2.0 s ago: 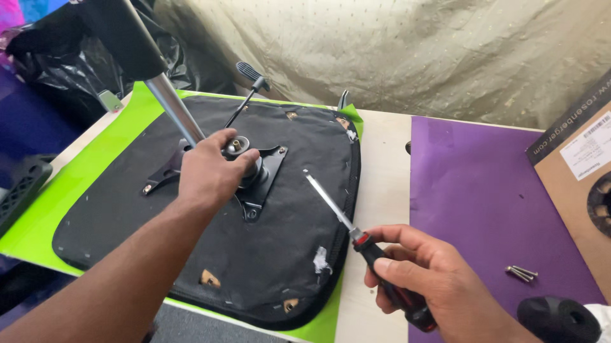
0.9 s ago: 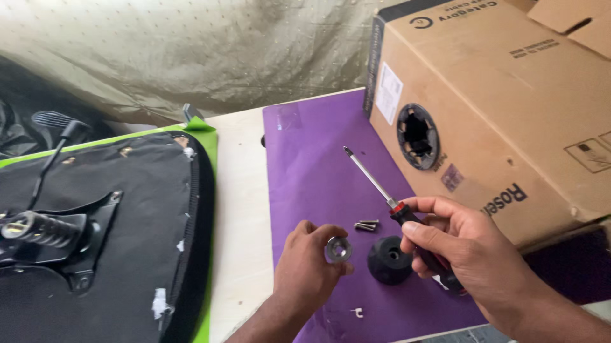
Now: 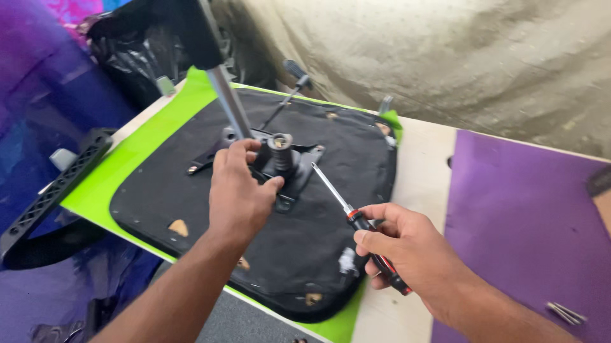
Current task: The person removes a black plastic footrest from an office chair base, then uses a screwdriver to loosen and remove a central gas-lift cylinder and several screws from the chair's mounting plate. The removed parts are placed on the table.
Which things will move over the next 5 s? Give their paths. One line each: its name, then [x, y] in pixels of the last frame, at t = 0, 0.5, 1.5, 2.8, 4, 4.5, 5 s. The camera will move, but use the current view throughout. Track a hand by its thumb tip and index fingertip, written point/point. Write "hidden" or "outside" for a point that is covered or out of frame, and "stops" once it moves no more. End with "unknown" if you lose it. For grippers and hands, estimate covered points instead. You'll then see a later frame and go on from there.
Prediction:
red and black screwdriver: [359, 222] [311, 206] [434, 195] [544, 272] [343, 153] [332, 129] [329, 115]
black coil spring: [282, 154] [279, 145] [357, 129] [498, 298] hidden hidden hidden
left hand: [282, 181]/[260, 147] [285, 155]/[282, 129] [373, 145]/[359, 116] [453, 272]/[439, 229] [319, 151]/[321, 145] [312, 153]/[320, 151] [319, 155]/[320, 148]
right hand: [356, 231]/[356, 224] [305, 211]/[305, 217] [438, 207]/[418, 202] [548, 284]/[529, 276] [345, 159]/[349, 150] [335, 125]/[338, 125] [330, 107]/[335, 106]

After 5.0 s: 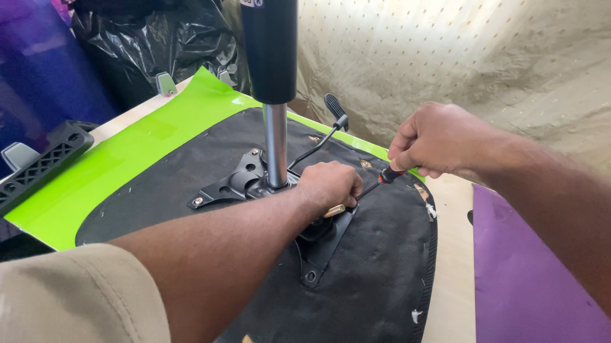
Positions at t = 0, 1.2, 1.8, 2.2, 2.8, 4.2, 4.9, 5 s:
red and black screwdriver: [388, 175] [387, 163] [381, 161] [382, 158] [382, 158] [374, 158] stops
right hand: [393, 167]/[396, 167] [378, 124]/[393, 131] [397, 136]/[378, 132] [395, 125]/[391, 123] [379, 108]/[380, 101] [381, 118]/[391, 109] [385, 113]/[387, 103] [388, 115]/[380, 99]

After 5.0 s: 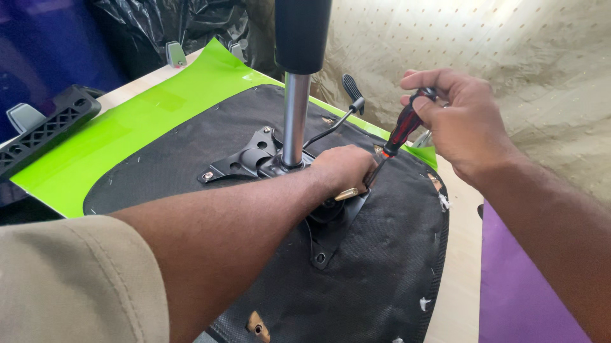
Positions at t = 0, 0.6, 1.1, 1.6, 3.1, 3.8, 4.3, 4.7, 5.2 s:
red and black screwdriver: [394, 143] [400, 149] [399, 157] [459, 255] [418, 260] [450, 232] [421, 182] [411, 180] [403, 175]
left hand: [361, 189]/[366, 184] [361, 194]/[362, 184] [360, 195]/[362, 185] [363, 191]/[362, 185] [364, 187]/[367, 182] [375, 155]/[377, 172] [352, 171]/[356, 190] [411, 219]/[401, 220] [360, 211]/[355, 208]
right hand: [414, 100]/[407, 84] [436, 102]/[428, 82] [408, 120]/[425, 111] [491, 243]/[487, 242] [426, 246]/[426, 253] [476, 232]/[480, 231] [446, 166]/[465, 144] [428, 165]/[444, 127] [418, 159]/[430, 119]

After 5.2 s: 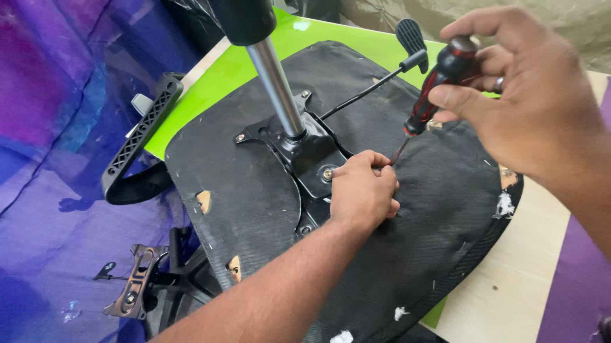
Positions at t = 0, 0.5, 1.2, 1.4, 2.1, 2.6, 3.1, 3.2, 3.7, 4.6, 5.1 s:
red and black screwdriver: [418, 120] [413, 118] [413, 114] [410, 121] [407, 122] [405, 121] [406, 121] [407, 122] [397, 130] [330, 158] [342, 160]
black chair seat with gas lift: [327, 184] [327, 184] [327, 184] [327, 184] [327, 184] [327, 184] [327, 184] [327, 184] [326, 190] [295, 183] [296, 183]
left hand: [387, 166]/[387, 162] [383, 172]/[391, 164] [394, 160]/[398, 139] [400, 152]/[402, 154] [399, 158]/[389, 156] [396, 154]/[396, 152] [400, 154]/[396, 155] [400, 157]/[395, 156] [399, 165]/[396, 166] [363, 193]/[361, 192] [353, 190]/[366, 187]
right hand: [437, 95]/[451, 35] [442, 59]/[421, 50] [438, 66]/[424, 53] [426, 72]/[428, 54] [411, 69]/[407, 47] [417, 65]/[410, 46] [415, 66]/[411, 43] [420, 64]/[411, 48] [418, 63]/[394, 67] [357, 104]/[345, 100] [373, 113]/[357, 90]

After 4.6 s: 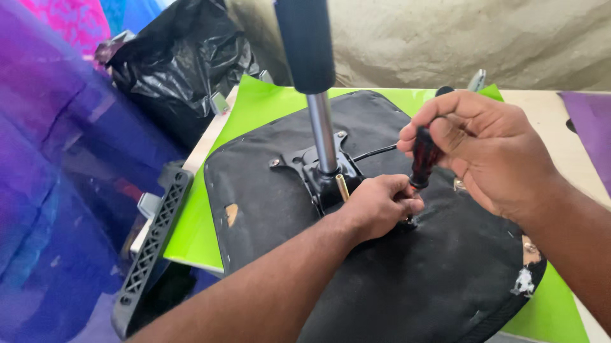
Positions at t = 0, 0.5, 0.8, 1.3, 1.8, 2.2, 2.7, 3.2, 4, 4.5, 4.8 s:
red and black screwdriver: [420, 174] [420, 176] [428, 178] [427, 173] [424, 171] [423, 170] [431, 174] [427, 180] [438, 180] [439, 179] [432, 179]
black chair seat with gas lift: [353, 219] [351, 219] [357, 218] [356, 219] [366, 216] stops
left hand: [418, 207]/[412, 207] [401, 208]/[412, 201] [399, 207]/[412, 202] [407, 207]/[414, 200] [409, 213]/[398, 207] [417, 216]/[401, 210] [409, 219]/[404, 204] [413, 219]/[400, 210] [411, 220]/[401, 213] stops
right hand: [437, 123]/[417, 125] [440, 129]/[416, 116] [446, 126]/[420, 114] [445, 130]/[431, 112] [439, 132]/[417, 117] [435, 128]/[419, 115] [450, 132]/[440, 116] [445, 138]/[430, 121] [445, 147]/[443, 125] [447, 146]/[440, 127] [439, 146]/[438, 127]

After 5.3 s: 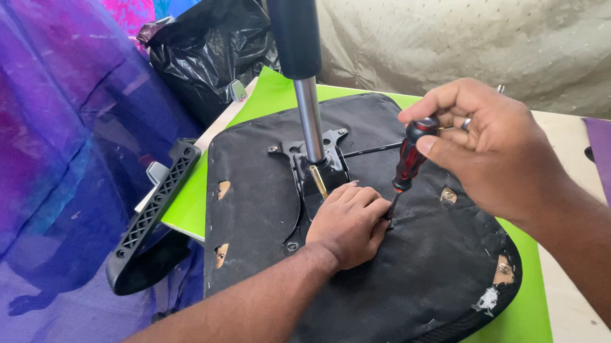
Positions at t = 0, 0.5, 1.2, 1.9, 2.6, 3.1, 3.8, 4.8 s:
red and black screwdriver: [404, 177] [404, 184] [393, 175] [390, 180] [399, 174] [395, 177] [399, 183] [403, 176]
right hand: [423, 144]/[419, 118] [429, 149]/[425, 122] [381, 104]/[385, 107] [399, 108]/[381, 134] [441, 95]/[398, 122] [415, 99]/[381, 124] [398, 108]/[393, 126] [419, 102]/[404, 108]

